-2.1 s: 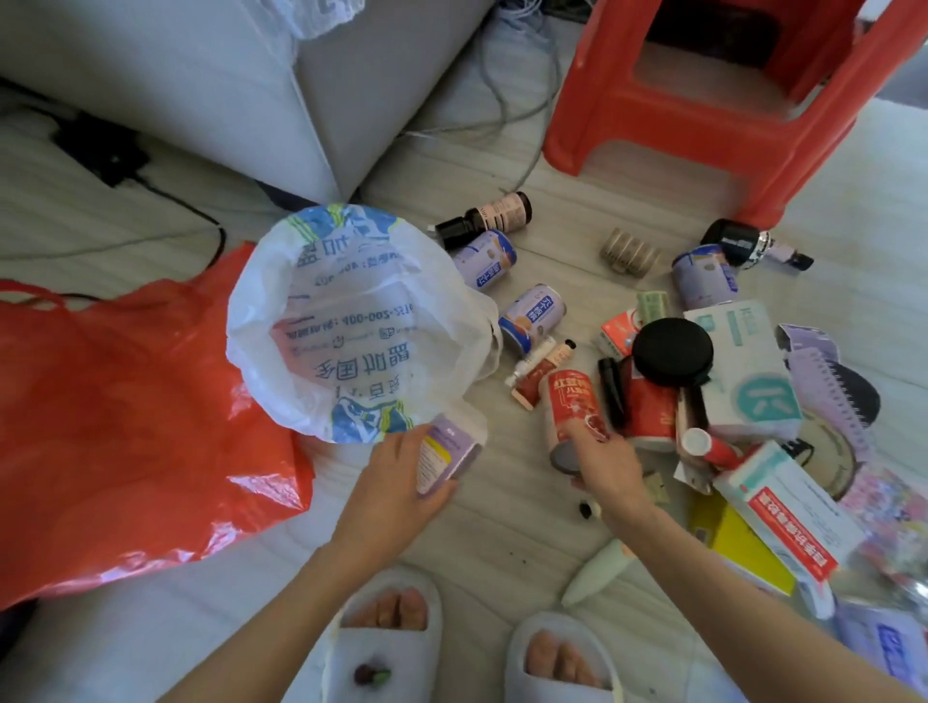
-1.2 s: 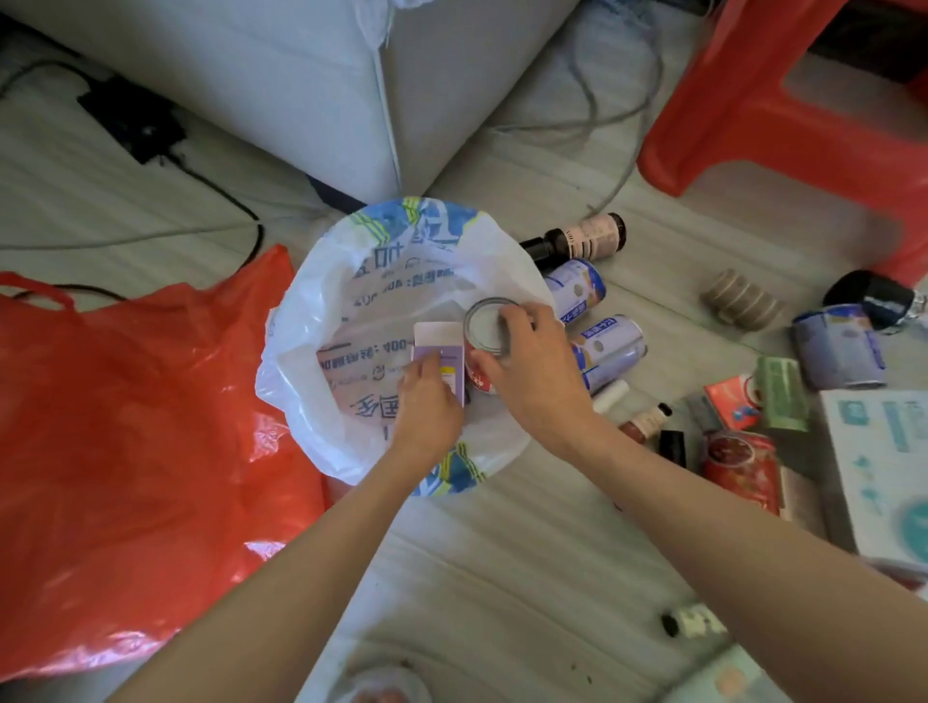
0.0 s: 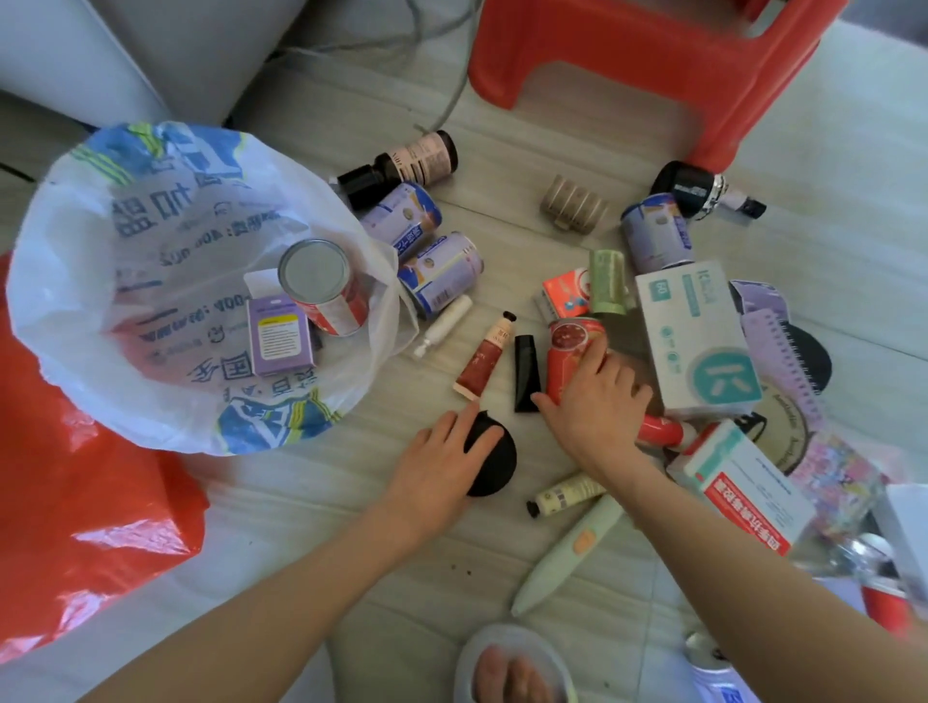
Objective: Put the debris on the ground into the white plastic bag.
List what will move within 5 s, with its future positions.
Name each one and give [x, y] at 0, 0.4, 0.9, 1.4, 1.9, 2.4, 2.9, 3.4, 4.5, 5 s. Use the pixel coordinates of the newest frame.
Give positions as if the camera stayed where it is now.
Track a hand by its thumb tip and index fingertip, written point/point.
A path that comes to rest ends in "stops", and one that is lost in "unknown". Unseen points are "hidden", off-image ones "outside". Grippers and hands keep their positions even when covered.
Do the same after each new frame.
red can with whitish end: [571, 357] [536, 367] [295, 359] [190, 303] [167, 314] stops
round black case: [486, 455] [383, 458] [169, 364] [190, 399] stops
white tube and red-peach tube: [467, 344] [467, 344] [467, 344] [467, 344] [467, 344] [467, 344] [469, 329] [444, 385] [248, 316] [248, 316]
black tube: [526, 373] [526, 373] [526, 373] [526, 373] [526, 373] [526, 373] [503, 395] [507, 417] [288, 342] [288, 342]
left hand: [474, 487]/[499, 417] [408, 497]/[386, 412] [220, 401]/[144, 352] [220, 421]/[157, 405] [200, 431]/[165, 379] [375, 521]/[392, 450] [448, 396]/[456, 341] [420, 431]/[437, 391] [255, 382]/[241, 339] [467, 550]/[474, 503]
right hand: [535, 394]/[606, 336] [520, 410]/[566, 339] [245, 361]/[291, 320] [131, 306]/[155, 253] [170, 365]/[147, 294] [522, 430]/[535, 390] [491, 392]/[526, 379] [498, 414]/[517, 416] [326, 375]/[326, 354] [616, 548]/[623, 545]

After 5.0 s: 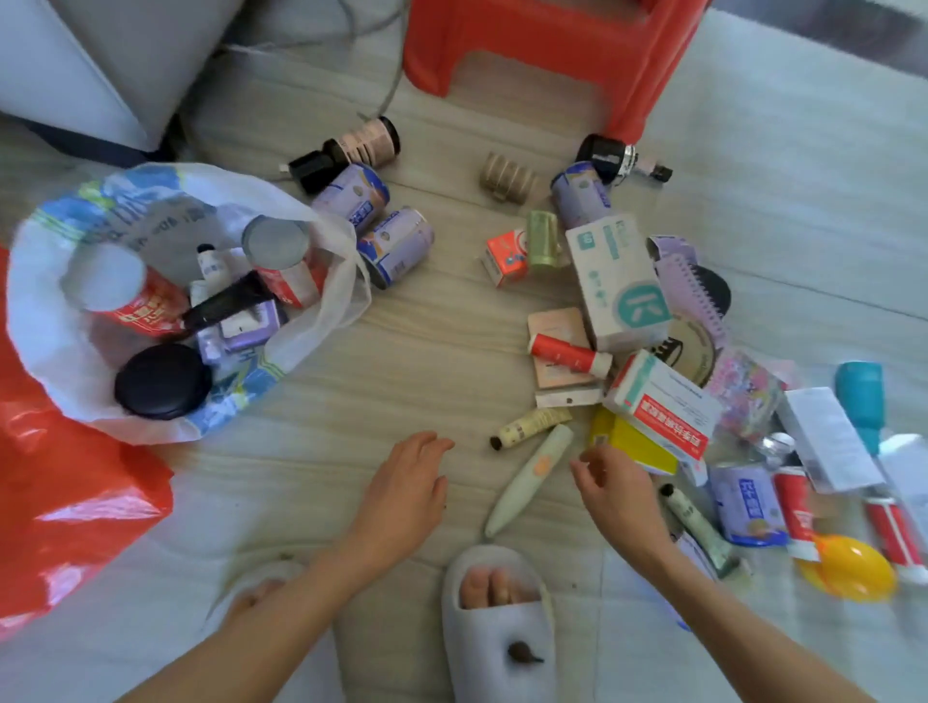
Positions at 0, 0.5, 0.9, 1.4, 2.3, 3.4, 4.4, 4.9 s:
pale yellow tube: [531, 426] [548, 421] [494, 417] [237, 413] [218, 314] [243, 337] stops
pale green pen-shaped device: [529, 480] [534, 480] [528, 465] [386, 417] [238, 268] [258, 283] stops
red tube with white cap: [568, 355] [568, 355] [568, 355] [568, 355] [568, 355] [568, 355] [371, 386] [183, 316]
white and red medicine box: [664, 407] [664, 407] [664, 407] [664, 407] [664, 407] [655, 404] [515, 403] [247, 276]
left hand: [443, 474]/[447, 441] [518, 452]/[521, 413] [472, 435]/[465, 418] [247, 447]/[255, 464] [213, 344]/[219, 327] [521, 395]/[533, 346] [380, 411]/[372, 412] [189, 305]/[207, 358]
right hand: [572, 463]/[579, 462] [526, 470]/[536, 503] [515, 457]/[521, 476] [384, 412]/[378, 427] [262, 326]/[252, 318] [648, 440]/[691, 387] [533, 461]/[537, 353] [221, 300]/[263, 234]

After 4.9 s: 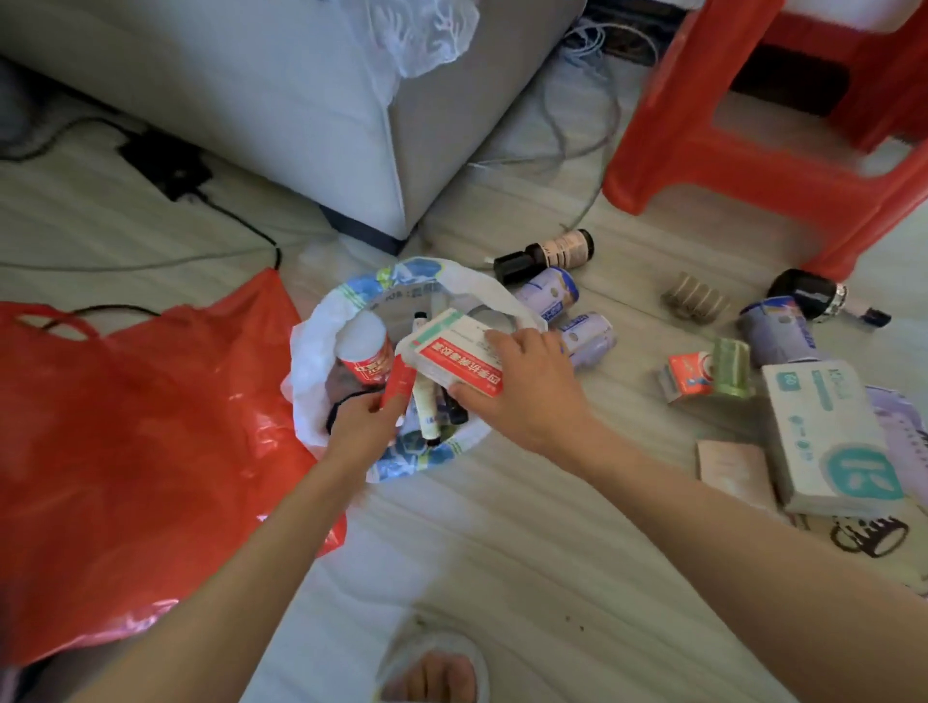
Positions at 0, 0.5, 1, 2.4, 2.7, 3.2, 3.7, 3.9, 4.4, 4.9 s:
red tube with white cap: [400, 377] [423, 360] [430, 345] stops
white and red medicine box: [457, 354] [441, 314] [428, 311] [422, 322] stops
purple drink can: [584, 341] [584, 341] [584, 341] [584, 342] [594, 357] [615, 400] [436, 433] [386, 419] [338, 397] [379, 374]
large white and teal box: [831, 436] [831, 436] [831, 436] [827, 417] [822, 411] [835, 404] [597, 404] [496, 402] [412, 327] [415, 292]
left hand: [414, 372]/[409, 416] [421, 376]/[418, 364] [433, 338]/[441, 314] [579, 376]/[577, 334] [602, 381]/[595, 327] [643, 422]/[608, 383] [454, 433]/[416, 429] [393, 420]/[368, 422] [351, 396]/[305, 402] [362, 379]/[334, 363]
right hand: [451, 379]/[487, 326] [443, 319]/[489, 279] [454, 314]/[458, 289] [780, 456]/[869, 409] [781, 448]/[869, 401] [785, 441]/[880, 395] [588, 448]/[641, 357] [502, 443]/[532, 345] [413, 351]/[452, 281] [405, 309]/[455, 262]

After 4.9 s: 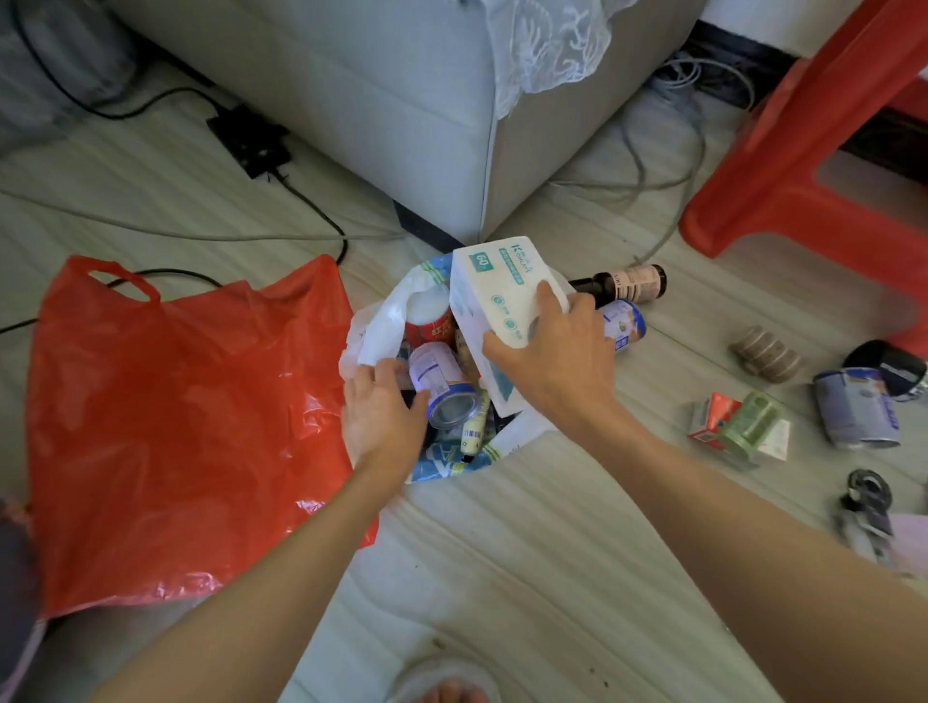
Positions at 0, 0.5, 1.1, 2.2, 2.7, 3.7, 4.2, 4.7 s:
white plastic bag: [442, 370] [469, 360] [456, 368] [449, 377] [433, 386] stops
large white and teal box: [505, 312] [499, 363] [439, 338] [362, 379] [366, 390] [373, 410] stops
flat peach packet: [771, 561] [771, 561] [771, 561] [771, 561] [771, 561] [771, 561] [764, 564] [687, 573]
yellow box: outside outside outside outside outside outside outside [819, 690]
left hand: [421, 387]/[394, 365] [376, 312]/[369, 306] [347, 307]/[351, 301] [315, 342]/[315, 342] [397, 402]/[399, 355] outside [775, 644]/[788, 592] [716, 641]/[685, 594]
right hand: [486, 326]/[541, 285] [484, 384]/[523, 331] [423, 364]/[463, 300] [382, 389]/[406, 375] [517, 427]/[534, 379] outside outside/[913, 643] outside/[861, 667]

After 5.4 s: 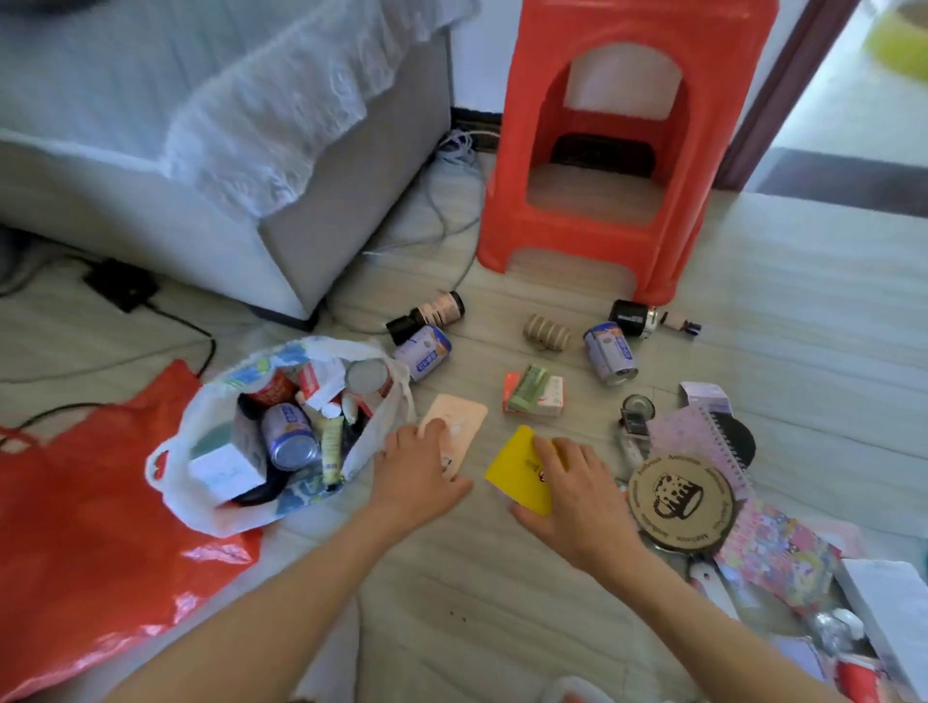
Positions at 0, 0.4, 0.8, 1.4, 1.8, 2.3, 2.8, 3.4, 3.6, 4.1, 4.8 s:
white plastic bag: [283, 435] [283, 435] [283, 435] [285, 437] [288, 430] [290, 429] [281, 419] [285, 414] [270, 409] stops
flat peach packet: [452, 431] [267, 346] [249, 410] [250, 396] [250, 396] [250, 396] [250, 396] [279, 385] [281, 393] [289, 391] [289, 391]
yellow box: [522, 468] [342, 357] [308, 398] [298, 375] [294, 374] [306, 367] [294, 356] [311, 357] stops
left hand: [466, 472]/[441, 420] [264, 380]/[242, 335] [254, 433]/[229, 406] [232, 358]/[233, 350] [224, 335]/[231, 334] [269, 331]/[276, 325] [262, 324]/[268, 316] [227, 370]/[227, 366] [243, 393]/[248, 373] [317, 423]/[344, 381] [392, 388]/[403, 347]
right hand: [507, 507]/[532, 444] [326, 407]/[370, 350] [311, 468]/[337, 414] [285, 397]/[301, 350] [288, 400]/[306, 363] [318, 402]/[310, 369] [301, 364]/[308, 352] [313, 411]/[310, 401] [327, 433]/[317, 408] [434, 389]/[429, 334] [540, 432]/[522, 386]

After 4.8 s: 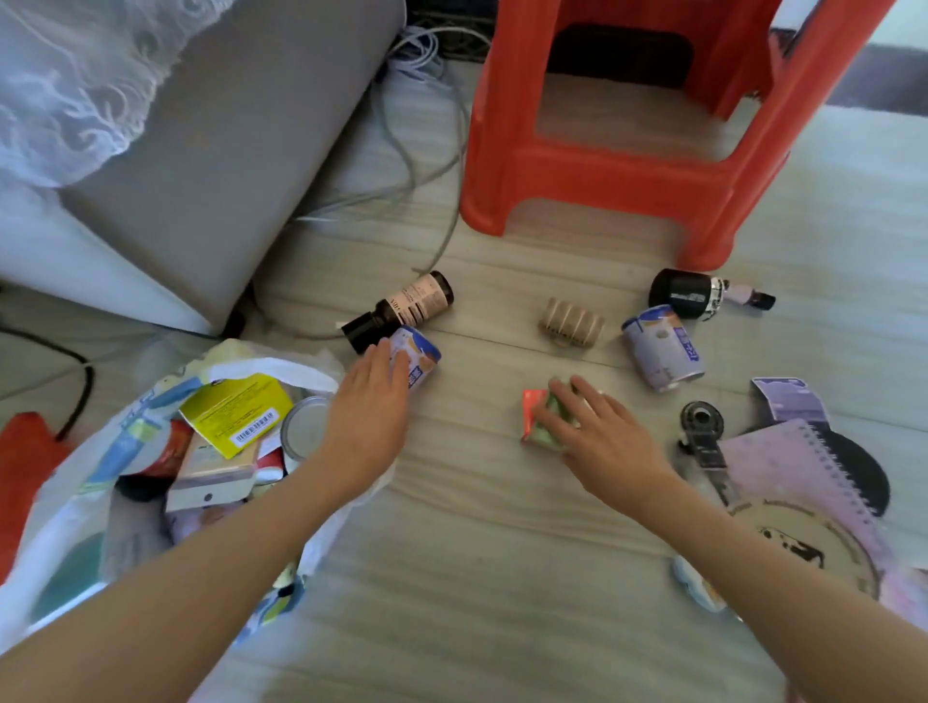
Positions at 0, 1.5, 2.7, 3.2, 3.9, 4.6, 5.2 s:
white plastic bag: [174, 493] [174, 493] [190, 510] [192, 519] [194, 522] [201, 522] [208, 517]
purple drink can: [410, 358] [199, 619] [224, 598] [249, 574] [232, 601] [220, 611] [220, 611]
small green roll: [551, 420] [266, 559] [209, 595] stops
left hand: [370, 436]/[380, 375] [192, 685]/[179, 608] [230, 653]/[202, 585] [254, 595]/[229, 515] [225, 686]/[216, 607] [160, 668]/[133, 665] [66, 690]/[76, 701]
right hand: [582, 480]/[553, 417] [291, 532]/[300, 548] [327, 576]/[325, 596] [334, 599]/[336, 618] [328, 602]/[329, 627] [375, 542]/[376, 548] [364, 533]/[354, 538]

